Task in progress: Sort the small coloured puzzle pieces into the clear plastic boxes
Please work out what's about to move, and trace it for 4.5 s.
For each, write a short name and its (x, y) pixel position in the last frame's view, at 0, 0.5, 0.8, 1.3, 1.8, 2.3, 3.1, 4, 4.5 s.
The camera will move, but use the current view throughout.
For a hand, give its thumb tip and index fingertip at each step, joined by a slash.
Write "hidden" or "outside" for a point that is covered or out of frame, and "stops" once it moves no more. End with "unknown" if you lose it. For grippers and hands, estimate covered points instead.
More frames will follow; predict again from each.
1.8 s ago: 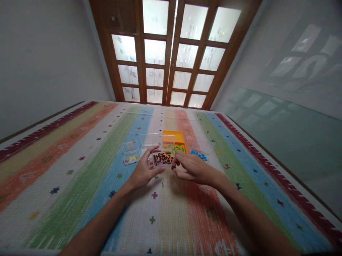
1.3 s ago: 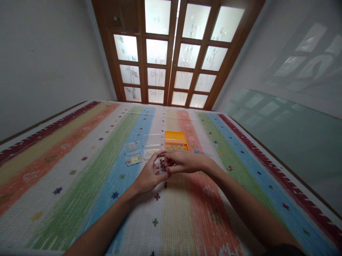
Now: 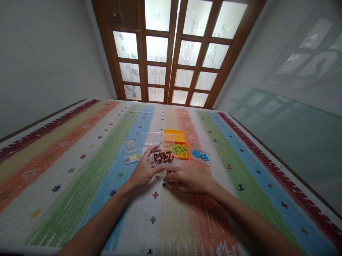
clear box of brown pieces: (163, 157) (163, 156) (163, 157) (163, 161) (162, 162) (163, 161) (169, 163) (174, 167) (176, 169)
left hand: (166, 166)/(160, 147) (166, 166)/(160, 146) (166, 167)/(160, 147) (169, 172)/(166, 150) (170, 172)/(166, 151) (169, 171)/(165, 149) (170, 174)/(165, 149) (174, 179)/(169, 153) (175, 181)/(169, 155)
right hand: (172, 184)/(165, 185) (168, 186)/(165, 187) (168, 184)/(165, 184) (168, 163)/(165, 168) (167, 163)/(165, 168) (164, 165)/(161, 168) (182, 152)/(181, 152) (183, 179)/(183, 161) (182, 182)/(190, 152)

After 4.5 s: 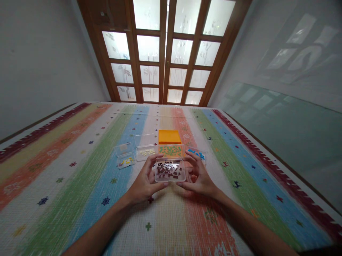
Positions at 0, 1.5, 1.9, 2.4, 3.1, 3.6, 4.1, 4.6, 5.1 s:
clear box of brown pieces: (170, 171) (176, 185) (185, 207) (196, 216) (192, 214) (180, 190) (177, 185) (177, 187) (179, 190)
left hand: (169, 184)/(162, 157) (171, 182)/(160, 155) (170, 182)/(158, 165) (171, 184)/(170, 168) (172, 186)/(172, 171) (170, 187)/(167, 158) (167, 188)/(167, 160) stops
right hand: (178, 185)/(184, 152) (180, 181)/(184, 149) (181, 182)/(183, 158) (181, 186)/(180, 167) (183, 188)/(179, 171) (182, 188)/(180, 161) (181, 189)/(176, 167) (187, 184)/(184, 162) (200, 165)/(207, 139)

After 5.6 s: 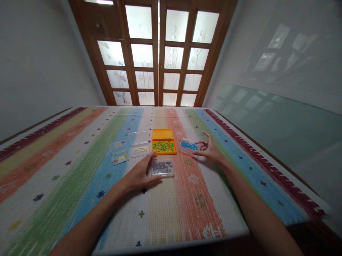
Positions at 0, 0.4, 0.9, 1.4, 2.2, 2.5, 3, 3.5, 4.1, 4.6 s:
clear box of blue pieces: (190, 146) (177, 148) (165, 159) (164, 158) (164, 159) (164, 159) (164, 160) (163, 159) (161, 160) (163, 165)
left hand: (160, 178)/(158, 153) (160, 169)/(152, 142) (163, 173)/(153, 142) (162, 171)/(154, 153) (161, 170)/(162, 155) (162, 171)/(162, 157) (161, 172)/(163, 158) (161, 171)/(162, 157) (159, 171)/(160, 152) (157, 177)/(158, 151)
right hand: (193, 152)/(200, 131) (183, 157)/(189, 133) (173, 171)/(176, 141) (173, 172)/(176, 150) (172, 170)/(168, 156) (173, 171)/(169, 158) (173, 173)/(169, 160) (170, 173)/(164, 160) (170, 172)/(163, 158) (171, 175)/(166, 154)

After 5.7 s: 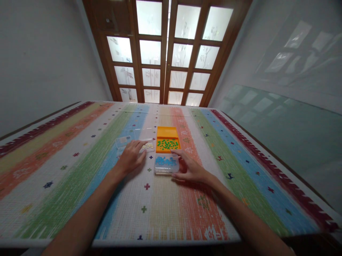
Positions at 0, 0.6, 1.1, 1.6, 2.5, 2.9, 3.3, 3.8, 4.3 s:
clear box of cream pieces: (146, 146) (145, 146) (145, 140) (172, 149) (172, 153) (172, 153) stops
left hand: (146, 151)/(149, 145) (142, 151)/(143, 154) (142, 146)/(145, 147) (161, 157)/(170, 156) (167, 164)/(161, 139) (167, 163)/(162, 148) (165, 163)/(161, 152) (165, 164)/(160, 155) (165, 165)/(162, 150)
right hand: (174, 177)/(171, 152) (175, 175)/(171, 150) (175, 168)/(177, 141) (175, 162)/(183, 132) (179, 164)/(184, 142) (177, 166)/(178, 145) (176, 164)/(173, 155) (176, 164)/(173, 157) (174, 166)/(174, 148)

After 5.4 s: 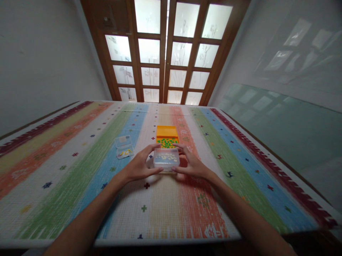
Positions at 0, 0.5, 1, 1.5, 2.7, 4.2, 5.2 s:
small clear box of yellow pieces: (125, 152) (125, 152) (125, 151) (124, 150) (168, 152) (168, 153) (166, 154)
left hand: (161, 169)/(162, 147) (123, 141)/(119, 124) (126, 158)/(121, 133) (126, 156)/(123, 138) (164, 158)/(163, 147) (162, 159)/(164, 145) (159, 170)/(162, 142)
right hand: (172, 171)/(172, 146) (173, 173)/(172, 147) (173, 169)/(174, 144) (174, 168)/(173, 145) (173, 161)/(172, 142) (175, 159)/(170, 146) (175, 166)/(173, 144)

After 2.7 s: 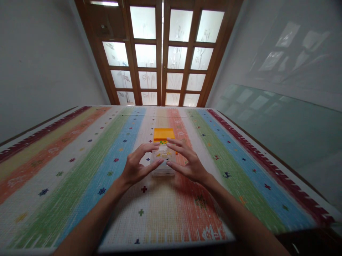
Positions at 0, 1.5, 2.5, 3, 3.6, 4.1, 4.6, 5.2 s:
orange box of green pieces: (164, 142) (164, 142) (164, 142) (164, 142) (164, 142) (163, 142) (160, 137) (158, 134)
left hand: (160, 160)/(159, 150) (159, 162)/(160, 148) (156, 173)/(158, 145) (153, 170)/(154, 142) (153, 155)/(151, 138) (158, 155)/(156, 136) (156, 152)/(151, 133) (155, 148)/(147, 130)
right hand: (169, 163)/(166, 144) (171, 161)/(166, 148) (172, 168)/(169, 146) (174, 166)/(172, 144) (179, 138)/(179, 137) (174, 138)/(175, 135) (171, 131)/(172, 132) (172, 128)/(171, 129)

